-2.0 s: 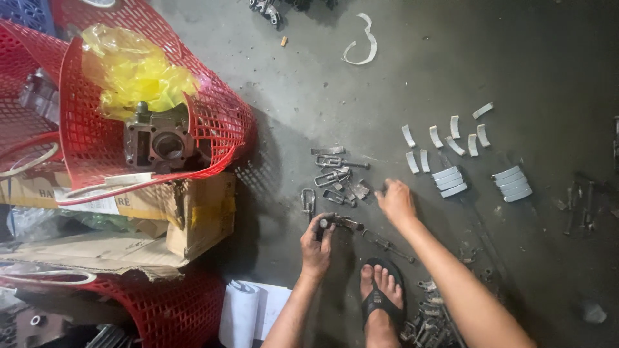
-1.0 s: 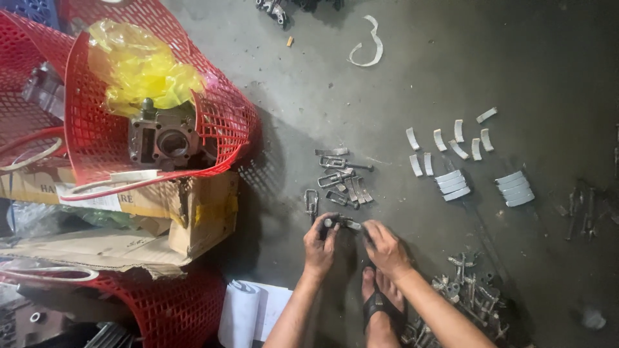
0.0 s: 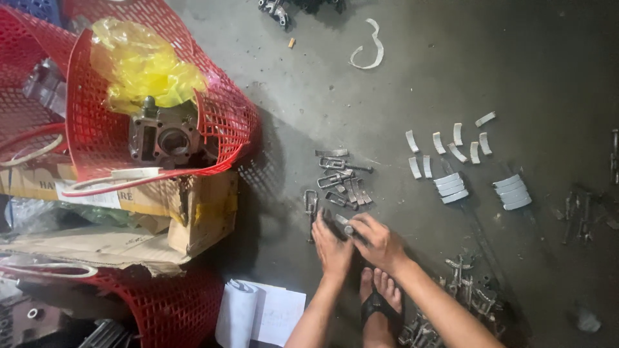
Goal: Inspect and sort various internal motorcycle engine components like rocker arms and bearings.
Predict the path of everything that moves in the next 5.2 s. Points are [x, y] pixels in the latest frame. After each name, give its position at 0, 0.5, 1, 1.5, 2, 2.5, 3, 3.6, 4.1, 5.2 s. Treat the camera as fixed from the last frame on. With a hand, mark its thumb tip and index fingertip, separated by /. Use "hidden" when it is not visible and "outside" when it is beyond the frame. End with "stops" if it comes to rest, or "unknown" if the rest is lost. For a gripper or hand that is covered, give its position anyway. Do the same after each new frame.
metal screw clamp with curved shoe: [340, 225] [348, 237] [310, 273] outside outside outside outside outside outside outside
left hand: [350, 231]/[321, 210] [348, 236]/[338, 222] [322, 285]/[307, 260] outside outside outside outside outside outside outside
right hand: [354, 238]/[350, 222] [361, 254]/[362, 238] [334, 282]/[341, 271] outside outside outside outside outside outside outside

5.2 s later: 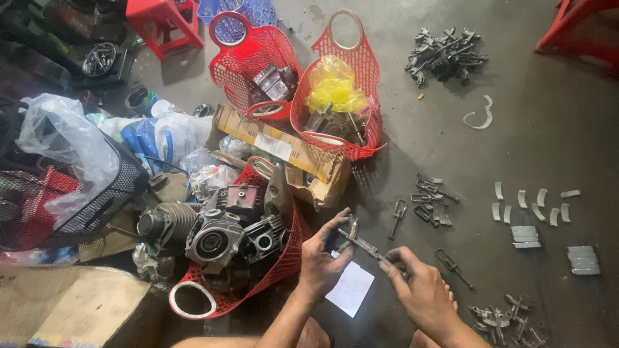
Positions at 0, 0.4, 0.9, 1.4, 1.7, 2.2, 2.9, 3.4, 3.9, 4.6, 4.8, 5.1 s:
metal screw clamp with curved shoe: [360, 244] [363, 246] [361, 244] [379, 261] [383, 265] [384, 264] [374, 255] [372, 256] [381, 259] [380, 262] [380, 259] [363, 243]
left hand: [351, 248]/[347, 217] [357, 248]/[350, 219] [354, 245]/[348, 219] [368, 261]/[369, 233] [371, 266]/[375, 237] [372, 268]/[374, 238] [362, 260]/[363, 227] [361, 257]/[359, 226] [374, 268]/[374, 234] [377, 268]/[375, 235] [375, 265]/[374, 233] [354, 245]/[350, 219]
right hand: [385, 265]/[388, 261] [393, 258]/[389, 274] [391, 258]/[390, 262] [387, 244]/[383, 239] [385, 244]/[381, 240] [385, 243]/[381, 242] [395, 251]/[386, 265] [383, 283]/[393, 273] [382, 253]/[379, 250] [383, 252]/[379, 249] [384, 254]/[380, 249] [391, 273]/[397, 258]

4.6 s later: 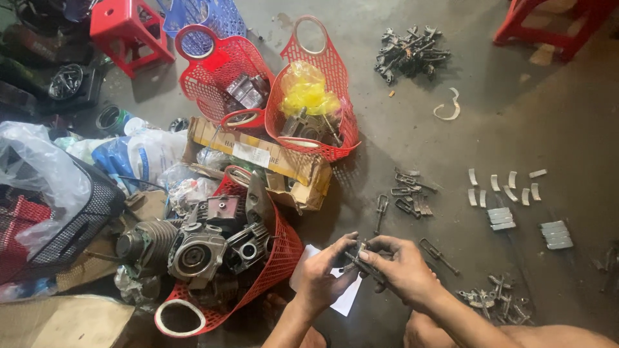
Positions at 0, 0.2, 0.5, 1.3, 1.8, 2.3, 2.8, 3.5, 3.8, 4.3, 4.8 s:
metal screw clamp with curved shoe: [361, 263] [360, 260] [343, 246] [343, 248] [342, 253] [340, 257] [337, 260] [355, 269] [356, 269] [360, 272] [347, 247]
left hand: [358, 270]/[353, 237] [355, 267]/[352, 235] [334, 249]/[327, 223] [335, 251]/[329, 226] [339, 257]/[322, 218] [343, 260]/[322, 213] [334, 257]/[330, 228] [348, 276]/[352, 257] [348, 277]/[354, 257] [349, 276]/[356, 257] [337, 252]/[338, 224]
right hand: [363, 253]/[360, 250] [364, 255]/[361, 250] [372, 273]/[377, 257] [369, 267]/[380, 267] [372, 282]/[375, 278] [376, 290]/[376, 271] [366, 278]/[370, 265] [356, 259]/[359, 252] [358, 259]/[359, 251] [354, 256]/[355, 252] [382, 211]/[384, 190]

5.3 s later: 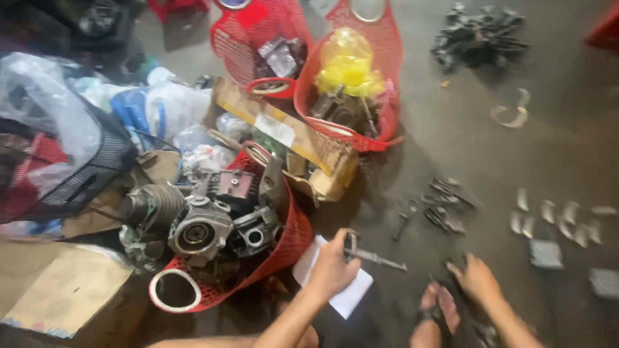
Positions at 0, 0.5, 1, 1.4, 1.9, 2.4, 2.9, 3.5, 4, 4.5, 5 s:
metal screw clamp with curved shoe: [366, 255] [389, 213] [397, 225] [395, 230] [399, 225] [396, 225] [411, 227] [405, 226] [418, 236] [444, 248] [495, 301]
dark metal screw clamp: [458, 269] [435, 244] [414, 247] [412, 254] [412, 244] [424, 249] [420, 258] [433, 264] [450, 284] [461, 289] [502, 333]
dark metal screw clamp: [405, 217] [405, 217] [405, 217] [405, 217] [405, 217] [405, 217] [405, 217] [405, 217] [405, 217] [405, 217] [390, 193]
left hand: [354, 259]/[353, 236] [372, 231]/[373, 209] [373, 249]/[382, 236] [373, 255]/[382, 247] [378, 251]/[386, 240] [381, 245]/[384, 223] [391, 240]/[407, 216] [390, 228]/[402, 195] [412, 232]/[409, 189] [418, 237]/[422, 196] [379, 215]/[370, 208]
right hand: [452, 267]/[466, 257] [437, 241]/[441, 226] [399, 250]/[412, 236] [401, 254]/[413, 244] [400, 238]/[413, 236] [417, 236]/[418, 241] [424, 243]/[413, 257] [424, 262]/[417, 261] [433, 278]/[439, 264] [452, 293]/[461, 276] [493, 346]/[507, 329]

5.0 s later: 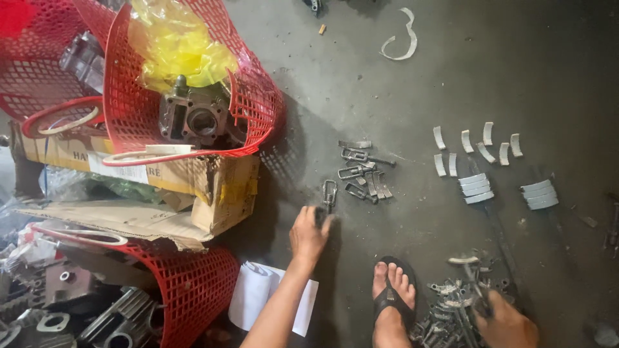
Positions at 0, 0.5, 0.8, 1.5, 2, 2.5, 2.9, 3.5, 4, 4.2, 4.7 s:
metal screw clamp with curved shoe: [471, 277] [455, 266] [464, 263] stops
dark metal screw clamp: [483, 304] [435, 261] [404, 234] [405, 237] [405, 237] [405, 237] [405, 237] [405, 237] [405, 237] [405, 237] hidden
dark metal screw clamp: [328, 201] [314, 210] [312, 212] [313, 210] [332, 210] [344, 210] stops
curved silver shoe segment: [480, 197] [480, 197] [480, 197] [478, 199] [390, 221] [362, 214] stops
pale curved lining strip: [439, 164] [439, 164] [439, 164] [439, 164] [439, 164] [439, 164] [439, 164] [439, 164] [435, 165] [401, 188] [362, 219]
left hand: [330, 216]/[318, 209] [311, 218]/[305, 214] [307, 215]/[305, 211] [306, 212]/[305, 208] [321, 209]/[321, 207] [341, 214]/[337, 209] stops
right hand: [476, 316]/[487, 295] [444, 284]/[466, 277] [399, 239]/[414, 226] [491, 207]/[502, 192] [405, 231]/[411, 217] [369, 224]/[373, 212] [369, 225]/[373, 210] [440, 182]/[450, 182] [432, 180]/[441, 184] [406, 200]/[409, 202] [370, 222]/[367, 228]

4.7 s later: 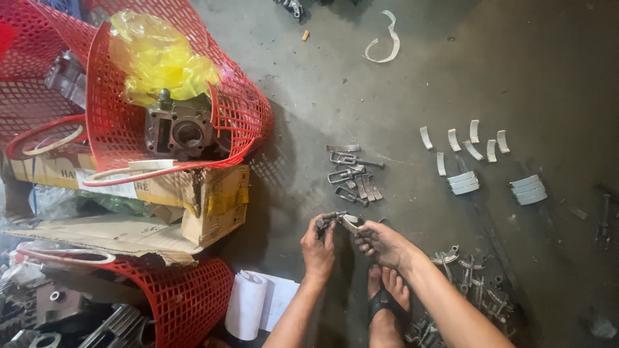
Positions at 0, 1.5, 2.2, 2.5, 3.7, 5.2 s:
dark metal screw clamp: [334, 218] [336, 218] [338, 220] [339, 218] [341, 221] [347, 250]
curved gray metal backing strip: [368, 190] [369, 190] [357, 224] [352, 219] hidden hidden
left hand: [332, 222]/[326, 216] [333, 221]/[327, 213] [338, 221]/[332, 215] [340, 220]/[335, 211] [346, 225]/[316, 199] [342, 256]/[339, 231]
right hand: [361, 227]/[359, 233] [373, 191]/[379, 196] [366, 233]/[370, 224] [360, 231]/[358, 213] [346, 229]/[345, 215] [362, 265]/[361, 255]

